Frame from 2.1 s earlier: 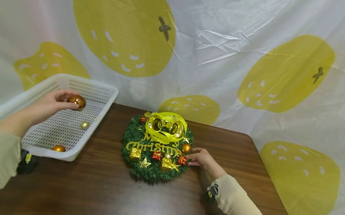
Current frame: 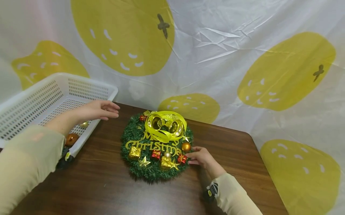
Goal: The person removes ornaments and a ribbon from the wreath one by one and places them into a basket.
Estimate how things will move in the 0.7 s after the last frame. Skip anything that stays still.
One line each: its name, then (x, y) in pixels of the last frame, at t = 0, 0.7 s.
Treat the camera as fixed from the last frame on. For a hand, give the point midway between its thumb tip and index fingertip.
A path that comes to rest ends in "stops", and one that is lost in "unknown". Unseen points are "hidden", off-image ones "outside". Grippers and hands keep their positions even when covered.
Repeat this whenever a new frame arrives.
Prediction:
left hand: (125, 112) (154, 122)

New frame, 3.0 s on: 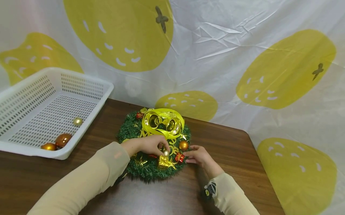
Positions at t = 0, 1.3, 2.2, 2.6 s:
small pale gold ball ornament: (166, 153) (166, 138) (154, 124) (144, 116)
left hand: (169, 151) (169, 137) (158, 124) (150, 117)

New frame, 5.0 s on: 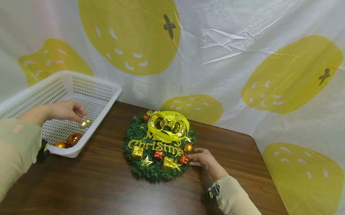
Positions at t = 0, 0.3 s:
left hand: (93, 119) (98, 113)

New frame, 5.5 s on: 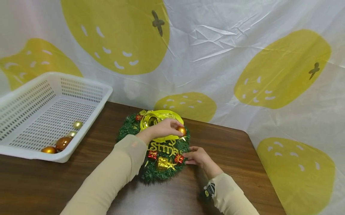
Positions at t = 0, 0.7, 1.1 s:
matte orange ball ornament: (181, 131) (175, 123) (165, 115)
left hand: (185, 130) (179, 121) (170, 113)

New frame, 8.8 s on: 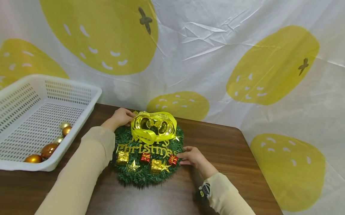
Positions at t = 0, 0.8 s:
left hand: (139, 117) (134, 109)

